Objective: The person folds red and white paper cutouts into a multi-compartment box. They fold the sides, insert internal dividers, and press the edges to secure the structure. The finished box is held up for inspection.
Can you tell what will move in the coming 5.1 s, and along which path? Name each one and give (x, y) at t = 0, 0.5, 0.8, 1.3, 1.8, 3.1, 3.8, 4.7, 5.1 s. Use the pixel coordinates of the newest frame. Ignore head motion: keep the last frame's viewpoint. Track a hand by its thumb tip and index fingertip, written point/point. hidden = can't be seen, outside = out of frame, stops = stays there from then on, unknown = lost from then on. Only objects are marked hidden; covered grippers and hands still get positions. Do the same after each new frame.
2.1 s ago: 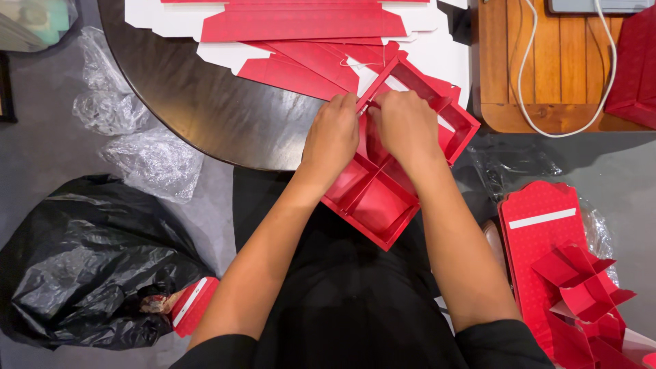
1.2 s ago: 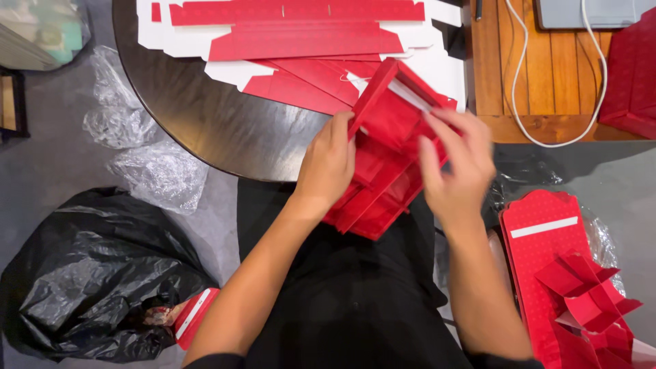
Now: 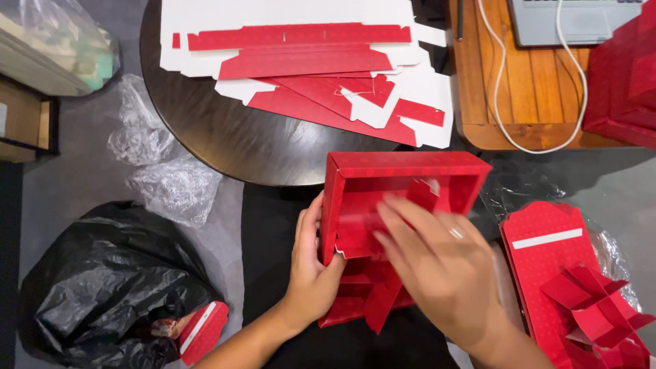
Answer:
red cardboard box tray with cross dividers: (395, 234) (386, 231) (378, 226) (380, 228) (380, 230) (374, 234) (378, 233) (397, 233) (399, 234)
long red cardboard divider strip: (398, 261) (398, 261) (395, 254) (397, 250) (396, 253) (390, 257) (387, 253) (402, 252) (404, 253)
left hand: (340, 251)/(325, 192) (346, 247)/(325, 195) (340, 242)/(319, 193) (344, 241)/(321, 192) (344, 245)/(324, 194) (340, 243)/(323, 194) (339, 243)/(325, 194) (343, 270)/(321, 212) (343, 273)/(318, 221)
right hand: (387, 238)/(393, 211) (359, 210)/(356, 189) (350, 203)/(347, 190) (359, 210)/(352, 180) (357, 203)/(356, 189) (350, 201)/(349, 182) (347, 195)/(348, 178) (358, 264)/(351, 243) (353, 266)/(347, 246)

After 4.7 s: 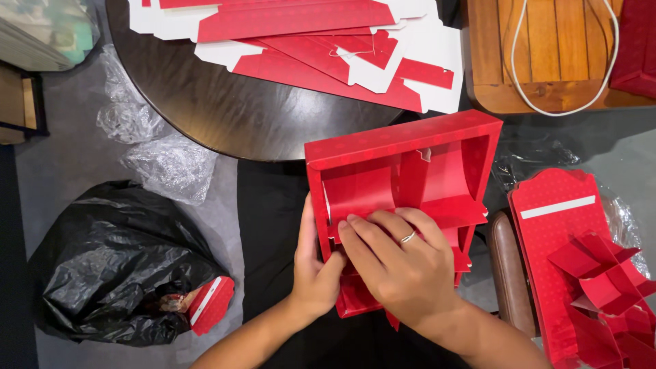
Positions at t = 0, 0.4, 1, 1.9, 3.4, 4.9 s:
red cardboard box tray with cross dividers: (400, 210) (402, 211) (403, 210) (378, 199) (364, 201) (386, 221)
long red cardboard divider strip: (406, 231) (407, 231) (416, 222) (390, 209) (371, 228) (403, 248)
left hand: (342, 249)/(317, 188) (342, 253)/(314, 199) (340, 263)/(311, 209) (316, 234)/(290, 189) (280, 196)/(270, 164) (331, 240)/(303, 196)
right hand: (357, 246)/(348, 223) (351, 247)/(345, 226) (349, 248)/(342, 231) (366, 267)/(355, 248) (457, 195)/(461, 182) (372, 222)/(399, 235)

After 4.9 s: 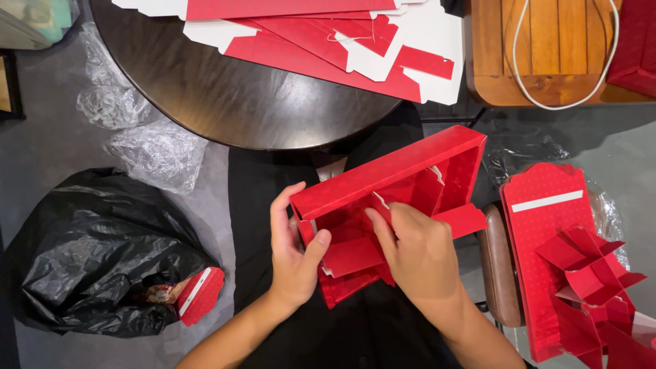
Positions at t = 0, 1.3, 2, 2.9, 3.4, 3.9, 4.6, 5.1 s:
red cardboard box tray with cross dividers: (384, 213) (358, 209) (358, 131) (357, 72) (344, 57) stops
long red cardboard divider strip: (402, 241) (381, 221) (365, 140) (362, 64) (350, 59) stops
left hand: (328, 232)/(299, 187) (319, 206)/(297, 172) (300, 198)/(281, 163) (303, 114)/(297, 79) (308, 91)/(309, 80) (298, 95)/(310, 82) (300, 98)/(307, 86) (303, 98)/(308, 60)
right hand: (370, 214)/(398, 227) (349, 193)/(368, 200) (405, 143)/(423, 116) (404, 121)/(408, 103) (378, 94)/(378, 84) (380, 96)/(377, 87) (388, 113)/(401, 62) (382, 107)/(381, 84)

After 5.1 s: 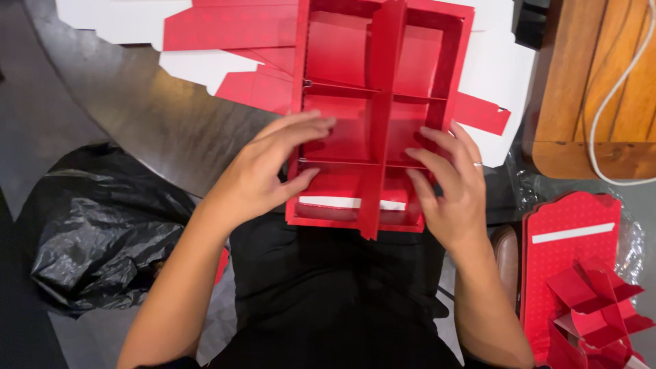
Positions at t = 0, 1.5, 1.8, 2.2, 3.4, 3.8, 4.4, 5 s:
red cardboard box tray with cross dividers: (376, 115) (369, 122) (369, 123) (370, 122) (369, 135) (373, 123) (365, 124) (363, 126)
long red cardboard divider strip: (380, 118) (373, 115) (374, 114) (374, 115) (372, 136) (377, 112) (369, 120) (370, 121)
left hand: (314, 173)/(323, 135) (295, 167)/(282, 135) (294, 168)/(282, 137) (295, 167)/(284, 140) (307, 177)/(289, 148) (405, 168)/(403, 163) (394, 157)/(391, 163) (390, 164)/(384, 177)
right hand: (410, 173)/(413, 149) (333, 162)/(326, 151) (334, 153)/(331, 148) (333, 149)/(328, 145) (451, 170)/(458, 150) (417, 190)/(430, 164) (419, 189)/(430, 163) (422, 184)/(430, 163)

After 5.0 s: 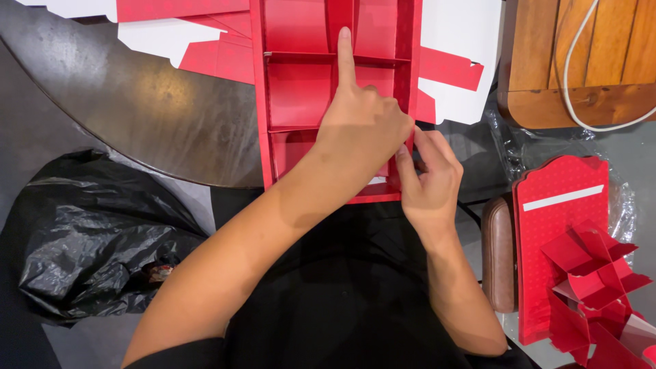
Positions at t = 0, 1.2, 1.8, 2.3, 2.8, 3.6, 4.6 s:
red cardboard box tray with cross dividers: (335, 90) (354, 86) (356, 81) (352, 77) (351, 86) (360, 88) (365, 92)
long red cardboard divider strip: (341, 84) (358, 85) (373, 53) (369, 58) outside hidden hidden
left hand: (366, 129)/(362, 141) (303, 202)/(308, 190) (304, 206)/(311, 193) (302, 206)/(313, 193) (305, 206)/(315, 193) stops
right hand: (400, 144)/(405, 122) (364, 192)/(346, 187) (345, 180)/(335, 174) (348, 179)/(333, 167) outside (366, 138)/(354, 125) (376, 187)/(376, 185)

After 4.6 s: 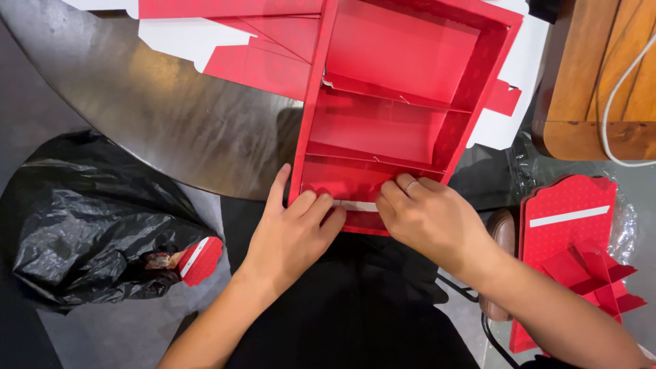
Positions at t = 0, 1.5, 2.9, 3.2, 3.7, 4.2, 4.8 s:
left hand: (328, 222)/(333, 213) (321, 216)/(324, 210) (318, 223)/(325, 216) (313, 224)/(321, 212) outside (459, 368)/(479, 356) (455, 351)/(470, 335)
right hand: (401, 210)/(401, 208) (400, 217)/(399, 208) (355, 201)/(351, 192) (381, 219)/(371, 209) (491, 335)/(526, 365) (478, 329)/outside (492, 310)/outside

